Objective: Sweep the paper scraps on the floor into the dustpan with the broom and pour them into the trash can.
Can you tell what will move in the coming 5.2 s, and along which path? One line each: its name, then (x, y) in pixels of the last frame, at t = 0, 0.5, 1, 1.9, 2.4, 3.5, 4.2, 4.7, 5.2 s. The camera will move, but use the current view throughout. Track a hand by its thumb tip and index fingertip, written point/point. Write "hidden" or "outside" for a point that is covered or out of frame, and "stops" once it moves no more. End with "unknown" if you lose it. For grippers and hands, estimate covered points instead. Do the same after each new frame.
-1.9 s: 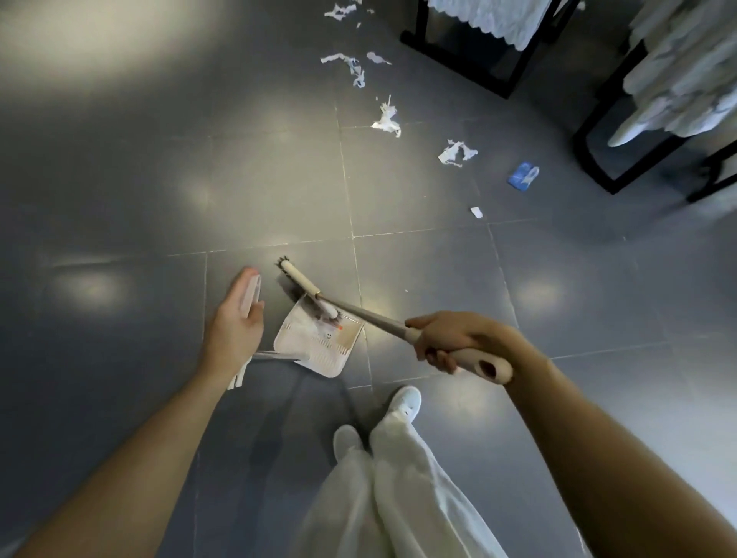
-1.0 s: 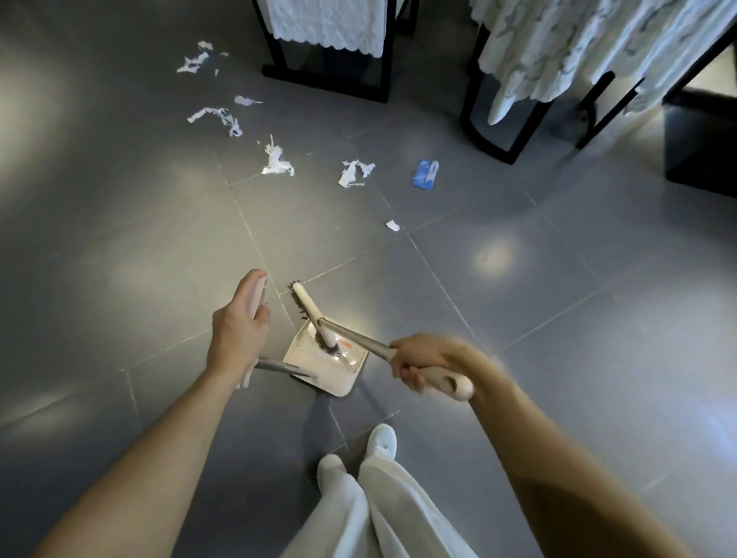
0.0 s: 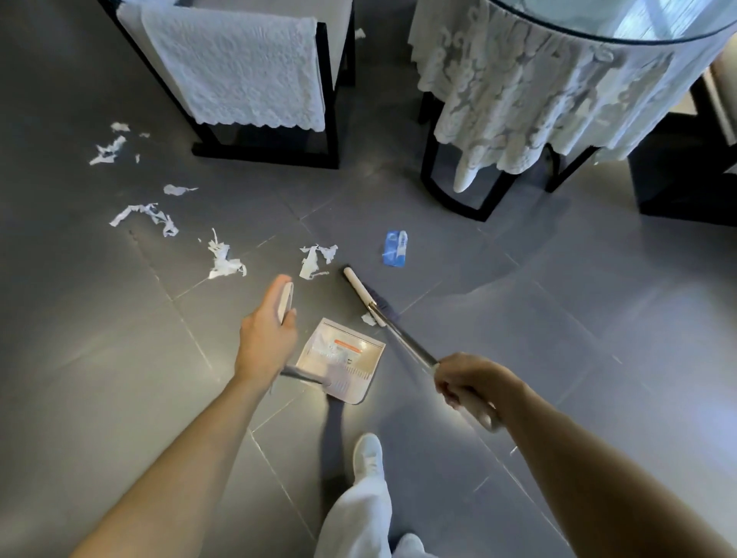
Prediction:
broom with cream head and metal pole: (409, 343) (434, 294) (467, 189) (386, 240) (326, 221) (231, 284) (146, 314) (129, 195) (88, 216)
beige long-handled dustpan: (340, 361) (369, 305) (407, 216) (332, 260) (236, 283) (134, 299) (82, 327) (33, 255) (18, 216)
small blue wrapper: (395, 249) (395, 249) (395, 249) (319, 251) (222, 276) (127, 288) (78, 313) (19, 246) (0, 207)
forked white paper scrap: (316, 260) (316, 260) (316, 260) (316, 260) (316, 260) (139, 286) (91, 313) (34, 243) hidden
crumpled white paper scrap: (223, 261) (223, 261) (223, 261) (223, 261) (223, 261) (223, 261) (223, 261) (223, 261) (191, 285)
left hand: (289, 309)/(292, 281) (327, 253)/(327, 224) (369, 167)/(370, 141) (266, 218)/(265, 191) (168, 241)/(169, 212) (89, 247)/(92, 218) (33, 276)/(37, 247) outside outside
right hand: (440, 386)/(439, 386) (497, 337)/(492, 329) (494, 218)/(485, 217) (429, 275)/(419, 270) (353, 255)/(352, 257) (256, 336)/(254, 314) (170, 362)/(158, 356) (147, 224)/(152, 219) (117, 229)/(115, 237)

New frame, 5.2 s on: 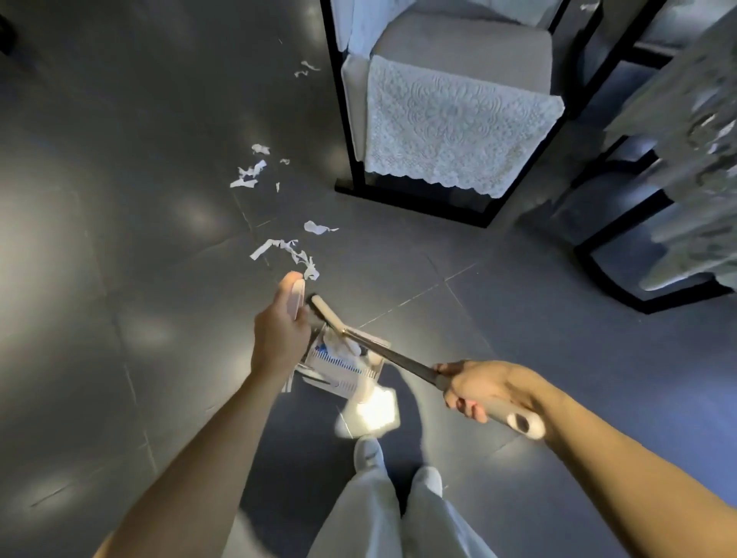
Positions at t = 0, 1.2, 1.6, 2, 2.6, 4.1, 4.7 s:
broom with cream head and metal pole: (400, 360) (356, 190) (302, 175) (252, 201) (235, 153) (272, 344) (154, 384)
beige long-handled dustpan: (343, 364) (285, 247) (218, 229) (199, 210) (183, 220) (134, 337) (114, 360)
small blue wrapper: (324, 349) (260, 238) (198, 218) hidden hidden hidden hidden
crumpled white paper scrap: (340, 344) (295, 291) hidden hidden hidden hidden hidden
long twisted paper strip: (289, 251) (289, 251) (289, 251) (243, 231) (179, 169) hidden hidden
left hand: (303, 305)/(296, 274) (216, 229)/(212, 193) (150, 198)/(150, 177) (171, 163)/(168, 141) (125, 193)/(123, 171) (92, 268)/(97, 246) (111, 291)/(116, 268)
right hand: (456, 399)/(431, 392) (388, 215)/(376, 216) (322, 199)/(317, 200) (276, 223)/(271, 216) (258, 171)/(257, 176) (264, 398)/(280, 375) (135, 433)/(157, 413)

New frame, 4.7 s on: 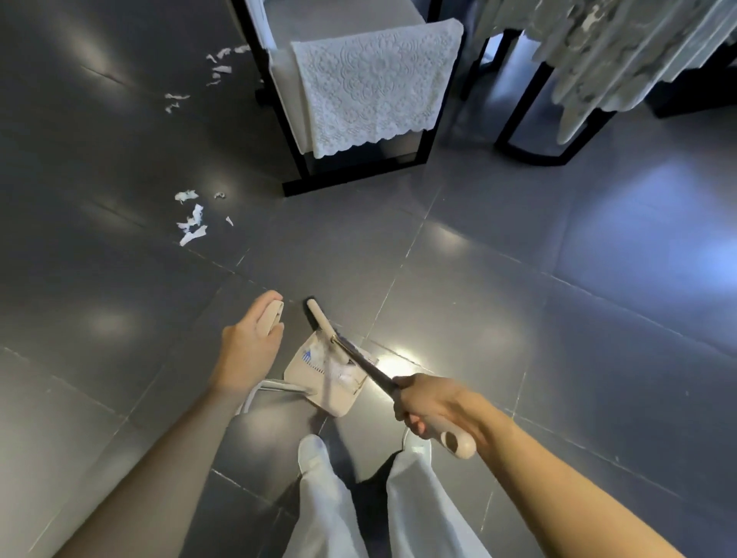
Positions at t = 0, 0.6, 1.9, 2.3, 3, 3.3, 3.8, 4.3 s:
broom with cream head and metal pole: (372, 370) (429, 307) (322, 236) (193, 170) (109, 79) (129, 104) (130, 91) (131, 96)
beige long-handled dustpan: (329, 373) (339, 322) (277, 247) (145, 220) (82, 147) (73, 119) (51, 101) (17, 98)
small crumpled paper scrap: (185, 196) (185, 196) (185, 196) (185, 196) (185, 196) (78, 96) hidden hidden
left hand: (278, 325)/(279, 297) (308, 286)/(316, 263) (231, 194)/(230, 170) (89, 188)/(75, 159) outside (2, 104)/outside outside outside
right hand: (400, 406)/(388, 392) (457, 359)/(446, 330) (352, 257)/(342, 247) (225, 189)/(227, 190) (145, 105)/(138, 107) (161, 111)/(166, 118) (170, 94)/(166, 99) (150, 111)/(154, 114)

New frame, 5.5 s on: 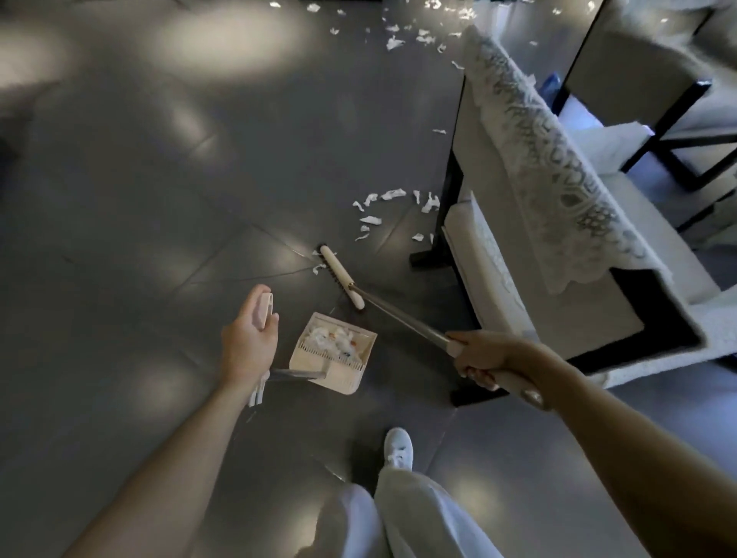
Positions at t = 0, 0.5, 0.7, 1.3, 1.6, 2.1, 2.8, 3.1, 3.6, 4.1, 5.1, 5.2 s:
broom with cream head and metal pole: (409, 321) (357, 209) (335, 188) (333, 190) (354, 164) (355, 154) (307, 219) (321, 196) (365, 145) (367, 145) (403, 79) (414, 81)
beige long-handled dustpan: (333, 353) (290, 239) (279, 223) (281, 201) (295, 189) (299, 183) (254, 213) (249, 201) (291, 147) (318, 128) (329, 76) (337, 73)
left hand: (274, 314)/(270, 293) (245, 210)/(241, 193) (231, 182)/(227, 168) (238, 163)/(235, 149) (242, 178)/(238, 163) (236, 168)/(235, 155) (218, 179)/(215, 166) (213, 178)/(213, 165) (265, 117)/(267, 104) (302, 87)/(303, 77) (328, 46)/(335, 37) (336, 43)/(343, 34)
right hand: (459, 369)/(441, 351) (383, 234)/(377, 231) (360, 212)/(355, 213) (370, 205)/(357, 201) (387, 178)/(374, 175) (383, 168)/(377, 175) (346, 230)/(335, 228) (358, 214)/(348, 201) (386, 167)/(382, 158) (379, 158)/(381, 160) (400, 92)/(408, 98) (409, 92)/(414, 101)

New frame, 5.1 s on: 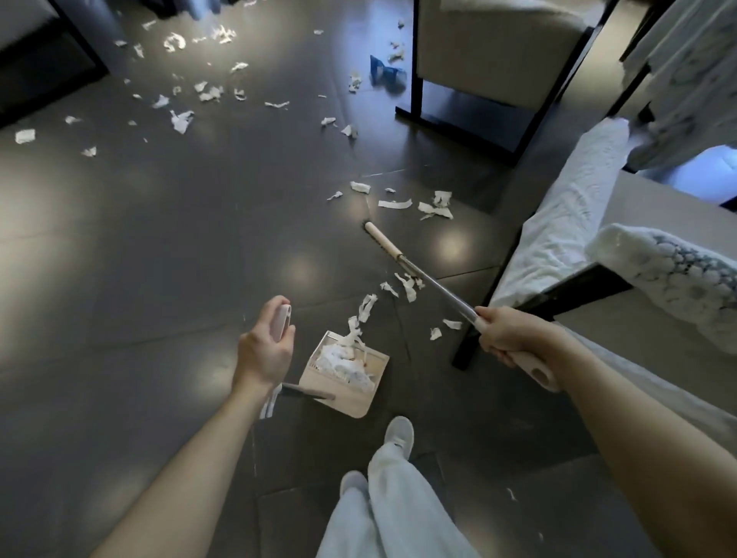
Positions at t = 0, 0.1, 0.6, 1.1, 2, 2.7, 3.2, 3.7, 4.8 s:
broom with cream head and metal pole: (443, 292) (450, 278) (407, 307) (409, 344) (405, 335) (152, 154) (20, 29) outside outside
beige long-handled dustpan: (343, 375) (346, 356) (353, 310) (335, 310) (381, 303) (111, 143) outside outside outside
ragged white paper scrap: (409, 284) (409, 284) (360, 296) hidden hidden hidden hidden hidden hidden
left hand: (291, 326)/(288, 304) (294, 309)/(292, 287) (320, 255)/(320, 236) (322, 257)/(329, 237) (375, 231)/(385, 214) (24, 88)/(8, 64) outside outside outside
right hand: (486, 332)/(471, 311) (480, 312)/(472, 303) (452, 346)/(436, 322) (440, 415)/(435, 367) (414, 389)/(414, 358) (191, 187)/(190, 189) (50, 56)/(61, 57) outside outside

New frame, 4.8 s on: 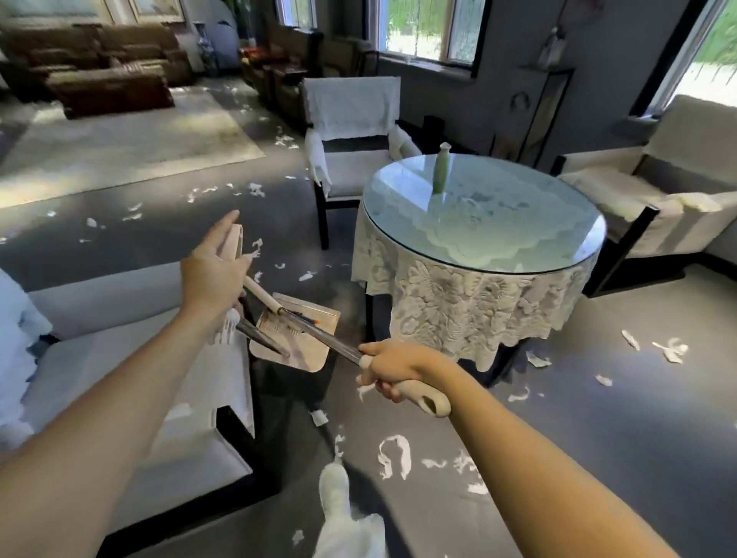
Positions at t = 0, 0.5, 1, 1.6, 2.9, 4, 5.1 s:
broom with cream head and metal pole: (328, 339) (290, 189) (258, 123) (229, 89) (342, 58) (398, 57) (395, 62)
beige long-handled dustpan: (295, 334) (270, 179) (246, 116) (219, 81) (337, 50) (399, 46) (402, 58)
left hand: (246, 252)/(235, 205) (241, 133)/(236, 109) (218, 85)/(214, 66) (206, 59)/(206, 47) (338, 37)/(339, 31) (395, 51)/(399, 48) (388, 69)/(394, 71)
right hand: (366, 375)/(355, 346) (304, 205)/(304, 200) (271, 135)/(267, 136) (234, 96)/(236, 97) (339, 62)/(346, 63) (390, 59)/(398, 62) (385, 64)/(392, 67)

